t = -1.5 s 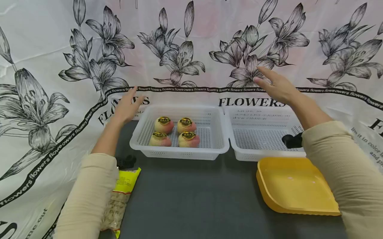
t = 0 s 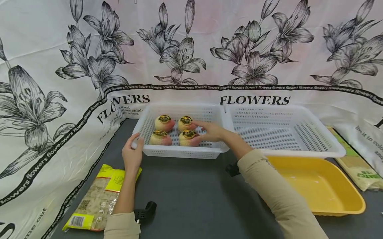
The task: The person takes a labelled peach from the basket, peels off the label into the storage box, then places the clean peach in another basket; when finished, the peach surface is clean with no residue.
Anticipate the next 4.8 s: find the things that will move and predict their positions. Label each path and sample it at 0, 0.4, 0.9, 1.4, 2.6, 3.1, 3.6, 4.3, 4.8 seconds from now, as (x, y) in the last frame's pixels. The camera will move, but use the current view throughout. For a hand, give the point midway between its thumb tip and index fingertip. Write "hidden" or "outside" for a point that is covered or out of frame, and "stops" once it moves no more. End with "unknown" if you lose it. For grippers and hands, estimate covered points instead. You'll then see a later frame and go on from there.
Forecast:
yellow-pink peach: (189, 139) (189, 139) (189, 138) (187, 138) (204, 147) (210, 180) (213, 187) stops
black and gold label: (189, 134) (189, 134) (188, 134) (187, 133) (206, 141) (212, 175) (214, 182) stops
left hand: (144, 135) (142, 134) (142, 134) (143, 135) (144, 135) (144, 135) (137, 131) (215, 180) (215, 182)
right hand: (195, 131) (192, 134) (190, 135) (189, 135) (207, 145) (213, 178) (215, 184) (216, 184) (229, 170)

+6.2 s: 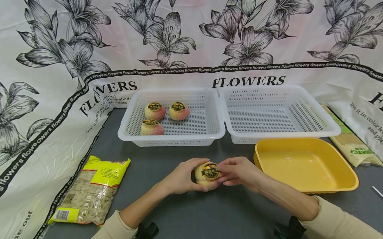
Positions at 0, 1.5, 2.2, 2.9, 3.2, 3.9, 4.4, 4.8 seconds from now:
black and gold label: (211, 171) (268, 159) stops
left hand: (212, 173) (212, 173) (211, 173) (211, 173) (211, 173) (210, 173) (180, 138) (131, 119)
right hand: (220, 168) (274, 158) (274, 157) (265, 149) (236, 158) (212, 169) stops

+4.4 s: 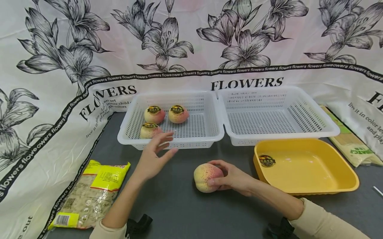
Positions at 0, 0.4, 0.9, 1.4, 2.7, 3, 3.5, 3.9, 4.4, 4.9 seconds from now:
yellow-pink peach: (208, 178) (208, 179) (209, 178) (219, 152) (239, 114) stops
left hand: (178, 141) (130, 123) (128, 129) stops
right hand: (211, 172) (211, 172) (211, 173) (223, 146) (240, 110) (240, 111) (245, 108) (255, 103) (241, 100) (203, 107)

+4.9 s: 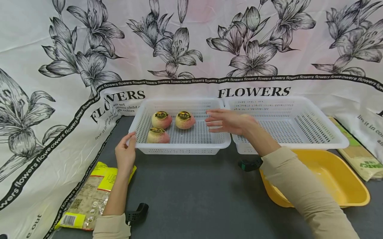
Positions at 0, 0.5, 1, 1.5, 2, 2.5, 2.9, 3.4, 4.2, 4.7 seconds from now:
yellow-pink peach: (158, 136) (158, 136) (158, 136) (157, 136) (157, 136) (160, 134) (164, 122) (181, 144) (207, 187) (208, 187)
black and gold label: (157, 130) (157, 130) (157, 130) (156, 130) (156, 131) (160, 126) (167, 115) (187, 136) (209, 182) (210, 182)
left hand: (139, 133) (138, 134) (138, 134) (138, 134) (138, 134) (138, 134) (138, 134) (138, 134) (129, 130) (190, 147)
right hand: (211, 113) (180, 121) (166, 127) (160, 132) (158, 134) (163, 128) (168, 119) (187, 140) (209, 184) (211, 183)

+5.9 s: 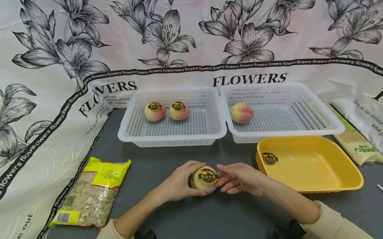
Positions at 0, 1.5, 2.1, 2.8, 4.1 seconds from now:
black and gold label: (208, 176) (270, 156) (278, 174) (279, 179) (279, 179)
right hand: (220, 171) (278, 158) (283, 174) (283, 155) (208, 173)

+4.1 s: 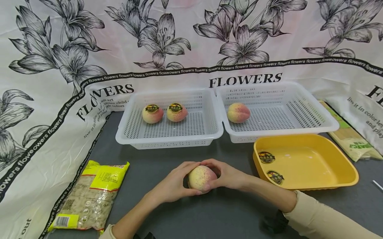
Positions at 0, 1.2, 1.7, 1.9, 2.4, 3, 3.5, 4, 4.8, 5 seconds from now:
yellow-pink peach: (202, 179) (202, 179) (202, 179) (203, 178) (228, 133) (247, 117) (243, 124) (242, 127) (246, 127) (246, 127)
left hand: (204, 176) (127, 127) (131, 130) stops
right hand: (204, 173) (205, 174) (206, 174) (207, 172) (232, 129) (251, 112) (245, 120) (244, 125) (254, 112) (257, 99)

